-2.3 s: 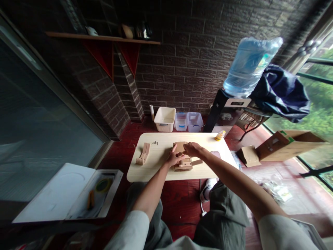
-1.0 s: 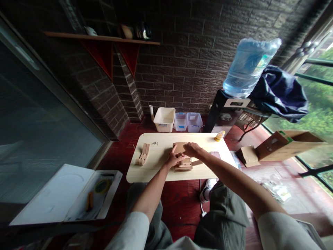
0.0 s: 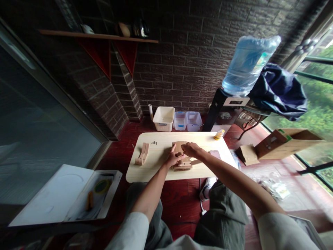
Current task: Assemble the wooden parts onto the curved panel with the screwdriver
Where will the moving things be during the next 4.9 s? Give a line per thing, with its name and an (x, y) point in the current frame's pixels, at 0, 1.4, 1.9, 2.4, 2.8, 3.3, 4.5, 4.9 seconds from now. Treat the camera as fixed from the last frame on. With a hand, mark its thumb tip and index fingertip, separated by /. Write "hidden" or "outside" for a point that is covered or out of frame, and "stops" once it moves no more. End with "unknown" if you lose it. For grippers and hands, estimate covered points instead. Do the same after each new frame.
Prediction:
left hand: (187, 157)/(181, 146) (186, 157)/(181, 147) (185, 158)/(182, 157) (184, 158)/(183, 157) (184, 158)/(184, 156) (185, 162)/(184, 160) stops
right hand: (184, 153)/(183, 150) (184, 153)/(184, 150) (185, 153)/(185, 150) (185, 152)/(184, 148) (185, 152)/(185, 149) (185, 157)/(185, 153) (188, 157)/(188, 155) (188, 158)/(189, 155)

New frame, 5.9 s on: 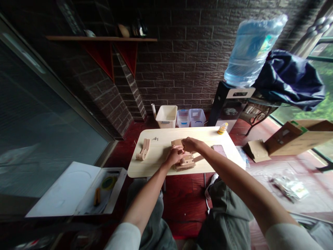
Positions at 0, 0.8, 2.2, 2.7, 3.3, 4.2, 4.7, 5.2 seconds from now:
left hand: (186, 155)/(184, 155) (187, 154)/(185, 153) (187, 154)/(184, 154) (187, 154)/(185, 153) (186, 153)/(185, 154) (186, 153)/(185, 151) (186, 154)/(184, 148) unknown

